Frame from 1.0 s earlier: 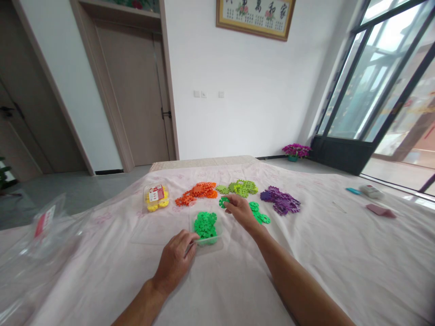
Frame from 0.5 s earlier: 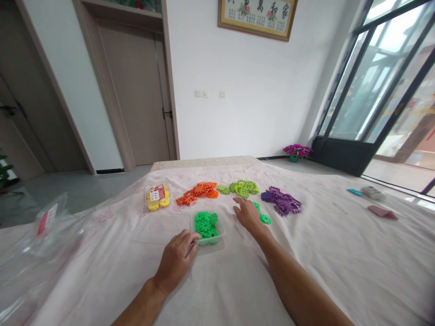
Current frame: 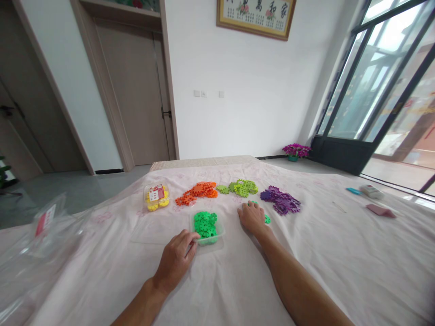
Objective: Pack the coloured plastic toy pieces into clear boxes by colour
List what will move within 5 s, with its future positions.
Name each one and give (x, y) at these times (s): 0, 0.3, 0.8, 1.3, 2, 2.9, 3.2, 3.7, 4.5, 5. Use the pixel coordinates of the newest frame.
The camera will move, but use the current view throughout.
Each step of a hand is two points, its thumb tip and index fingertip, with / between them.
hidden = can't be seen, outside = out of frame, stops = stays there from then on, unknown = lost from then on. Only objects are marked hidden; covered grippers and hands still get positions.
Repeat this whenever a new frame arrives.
small bunch of green pieces: hidden hidden hidden hidden (239, 207) (215, 218) hidden hidden hidden hidden
cluster of green pieces: (266, 218) (266, 218) (266, 218) (266, 218) (266, 218) (266, 218) (266, 218) (252, 219) (236, 218) (235, 219)
right hand: (240, 209)/(244, 209) (242, 208)/(246, 205) (239, 209)/(240, 209) (240, 208)/(239, 209) (241, 204)/(238, 202) (214, 210)/(210, 213) (227, 205)/(224, 199) (259, 231)/(252, 212) (243, 221)/(240, 214) (240, 219)/(239, 210)

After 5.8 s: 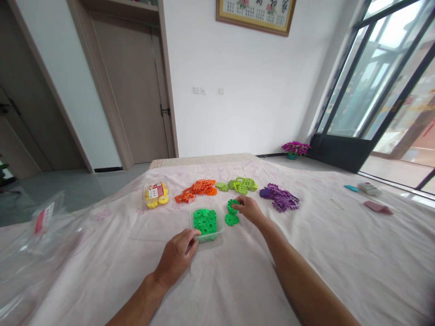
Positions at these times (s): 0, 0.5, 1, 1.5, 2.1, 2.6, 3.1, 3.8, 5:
cluster of green pieces: (232, 214) (231, 220) (231, 216) (232, 217) (231, 218) (230, 218) (232, 218) (231, 218) (224, 207)
green gear-shaped piece: hidden hidden hidden (234, 202) (215, 208) hidden hidden hidden hidden
right hand: (233, 206)/(236, 207) (222, 208)/(222, 210) (231, 212)/(232, 208) (236, 204)/(236, 207) (221, 208)/(216, 203) (231, 213)/(230, 209) (234, 226)/(229, 214) (233, 225)/(231, 217) (223, 212)/(226, 214)

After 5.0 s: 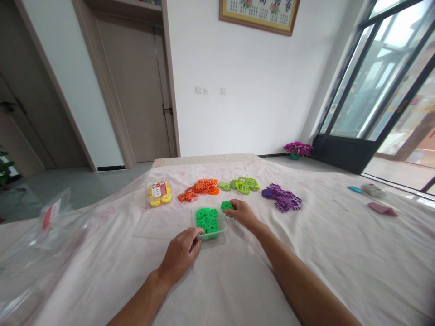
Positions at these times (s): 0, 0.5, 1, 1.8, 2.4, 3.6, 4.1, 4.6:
cluster of green pieces: (227, 206) (228, 205) (232, 208) (210, 223) hidden hidden hidden hidden
few green gear-shaped pieces: hidden hidden hidden (237, 215) (236, 214) (227, 222) (226, 207) hidden
left hand: (198, 241)/(204, 235) (197, 241)/(204, 234) (198, 241)/(204, 234) (197, 240)/(204, 234) (198, 240)/(204, 234) (198, 241)/(205, 235) (198, 241)/(205, 234) (196, 239)/(199, 218)
right hand: (226, 212)/(229, 213) (228, 210)/(231, 211) (232, 211)/(235, 213) (238, 210)/(237, 202) (238, 218)/(238, 212) (225, 217)/(222, 216) (229, 209)/(229, 208) (222, 221)/(220, 214)

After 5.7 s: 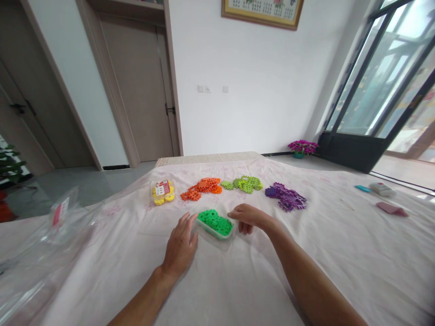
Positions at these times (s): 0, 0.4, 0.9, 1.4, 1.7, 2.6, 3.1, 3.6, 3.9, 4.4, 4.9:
clear plastic lid: (158, 225) (158, 225) (158, 225) (158, 225) (162, 224) (167, 193) (204, 209) (211, 211) stops
left hand: (192, 233)/(198, 216) (190, 231)/(194, 215) (182, 230)/(183, 221) (176, 227)/(182, 223) (172, 229)/(176, 220) (150, 199)/(147, 188) (182, 211)/(179, 202) (191, 208)/(189, 202) (189, 207)/(187, 216) stops
right hand: (228, 216)/(233, 221) (228, 205)/(226, 206) (232, 209)/(230, 213) (237, 207)/(233, 206) (237, 207)/(233, 207) (237, 207)/(233, 206) (233, 202)/(227, 201) (230, 202)/(228, 207) (230, 202)/(234, 212) stops

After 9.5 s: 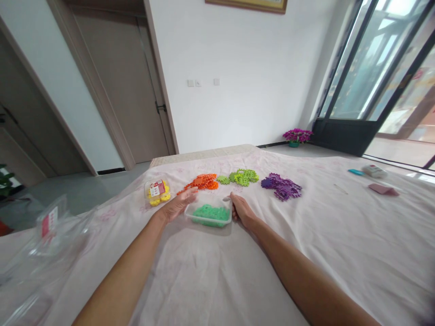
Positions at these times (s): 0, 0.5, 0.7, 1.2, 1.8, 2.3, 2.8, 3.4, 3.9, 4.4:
clear box of green pieces: (210, 216) (215, 221) (214, 220) (155, 179) (152, 186) stops
clear plastic lid: (209, 208) (214, 215) (214, 215) (154, 174) (151, 182) stops
empty clear plastic box: (58, 227) (58, 227) (58, 227) (58, 227) (58, 227) (58, 227) (58, 227) (62, 229) (41, 205) (209, 218)
left hand: (196, 196)/(199, 190) (203, 244)/(207, 207) (205, 242)/(206, 210) (160, 187)/(146, 176) (151, 199)/(130, 189) (147, 230)/(144, 220) (76, 239)/(64, 227) (74, 241)/(68, 237) (70, 225)/(62, 204) (201, 246)/(212, 231)
right hand: (232, 194)/(228, 204) (229, 195)/(227, 205) (229, 197)/(227, 205) (227, 202)/(225, 202) (227, 204)/(223, 204) (225, 220)/(220, 217) (226, 222)/(221, 220) (227, 221)/(222, 220) (228, 221)/(222, 221) (233, 214)/(229, 207)

